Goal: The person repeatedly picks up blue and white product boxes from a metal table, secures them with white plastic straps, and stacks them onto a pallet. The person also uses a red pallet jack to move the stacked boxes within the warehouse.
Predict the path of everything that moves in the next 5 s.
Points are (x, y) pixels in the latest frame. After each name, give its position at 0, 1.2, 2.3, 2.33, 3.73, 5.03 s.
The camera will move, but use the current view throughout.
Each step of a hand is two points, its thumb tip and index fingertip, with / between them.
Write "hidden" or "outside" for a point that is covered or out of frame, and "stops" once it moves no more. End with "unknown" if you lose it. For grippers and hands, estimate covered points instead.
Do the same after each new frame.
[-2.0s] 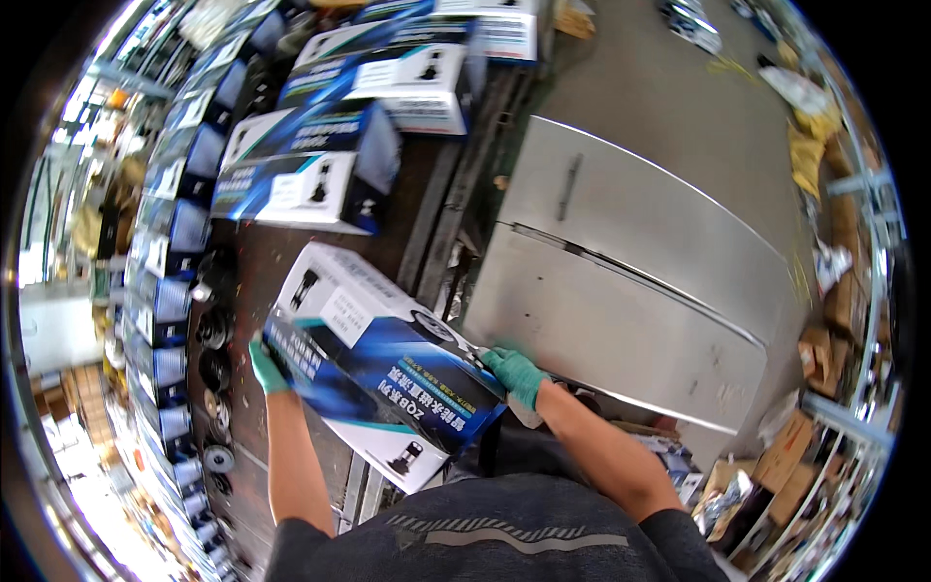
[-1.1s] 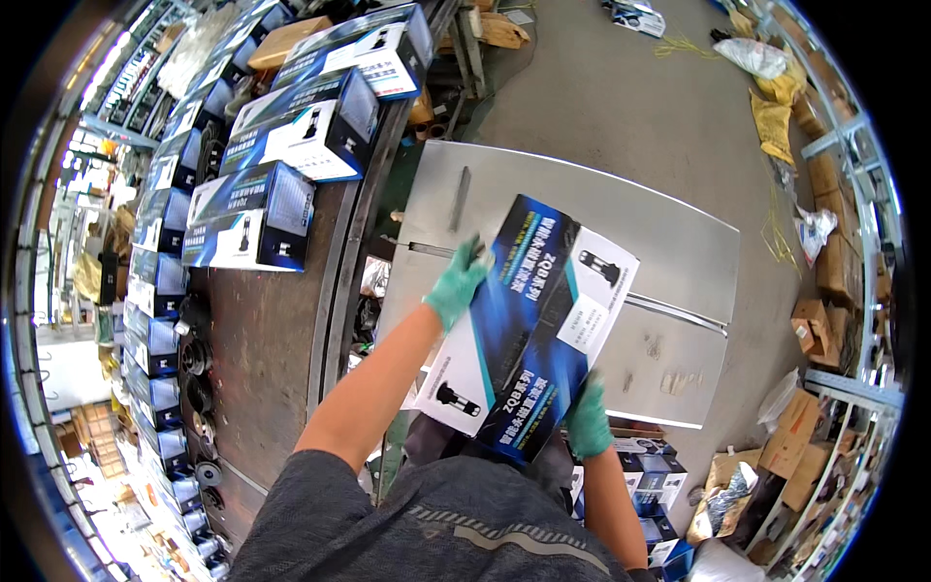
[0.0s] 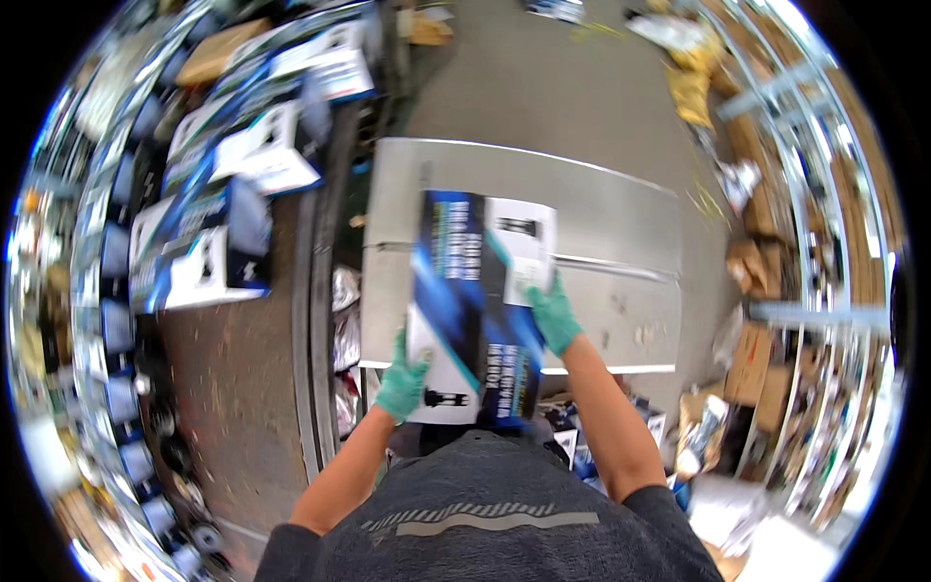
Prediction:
blue and white product box: (480, 308) (591, 370) (479, 304) (480, 307) (477, 304) (462, 270)
white plastic strap: hidden (710, 113) (374, 157) (376, 166) (474, 236) (461, 179)
left hand: (432, 353)/(406, 326) (546, 228)/(563, 210) (311, 220)/(333, 218) (317, 223)/(339, 220) (408, 287)/(409, 262) (375, 338)/(393, 336)
right hand: (524, 284)/(544, 260) (646, 184)/(626, 162) (534, 226)/(563, 222) (533, 226)/(562, 222) (536, 229)/(564, 225) (517, 356)/(514, 336)

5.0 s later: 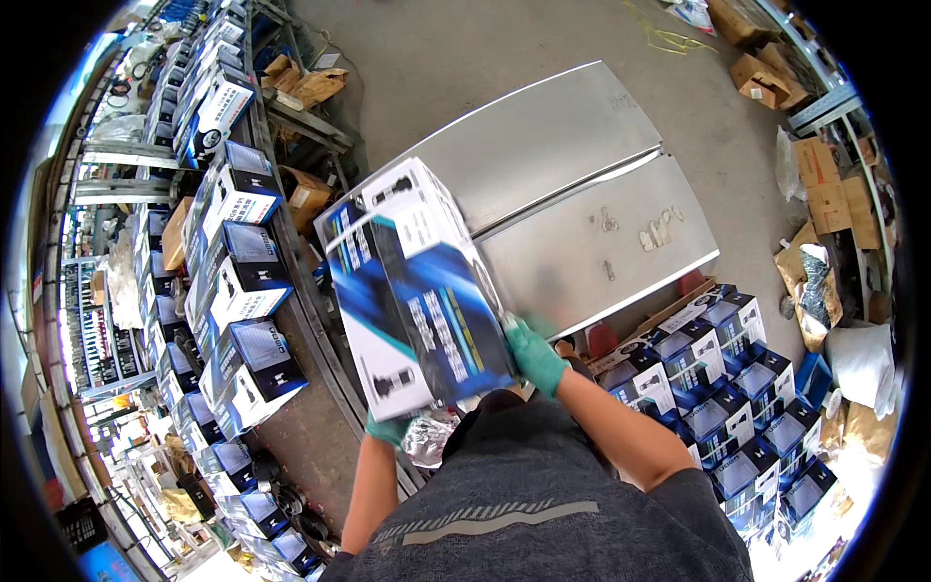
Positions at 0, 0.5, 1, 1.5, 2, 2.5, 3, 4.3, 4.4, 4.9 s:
blue and white product box: (413, 291) (389, 217) (387, 222) (391, 214) (314, 273) (391, 215) (394, 209) (399, 208) (392, 209) (388, 216)
white plastic strap: (372, 212) (349, 151) (342, 166) (355, 153) (345, 159) stops
white plastic strap: (575, 189) (575, 189) (579, 189) (615, 141) (208, 307) (304, 318) (330, 255) (425, 252) (418, 255) (422, 259)
left hand: (392, 377)/(411, 367) (350, 299)/(374, 300) (341, 314)/(356, 317) (359, 296)/(344, 283) (341, 291)/(341, 262) (223, 383)/(215, 374) (325, 311)/(337, 302) (381, 287)/(379, 273) (372, 280)/(362, 267) (374, 280)/(349, 273)
right hand: (507, 340)/(503, 318) (470, 253)/(465, 255) (664, 156)/(675, 152) (704, 98)/(695, 89) (311, 276)/(268, 280) (426, 219)/(452, 182) (435, 216)/(461, 179) (438, 220)/(461, 184) (435, 223)/(460, 186) (407, 157)/(404, 118)

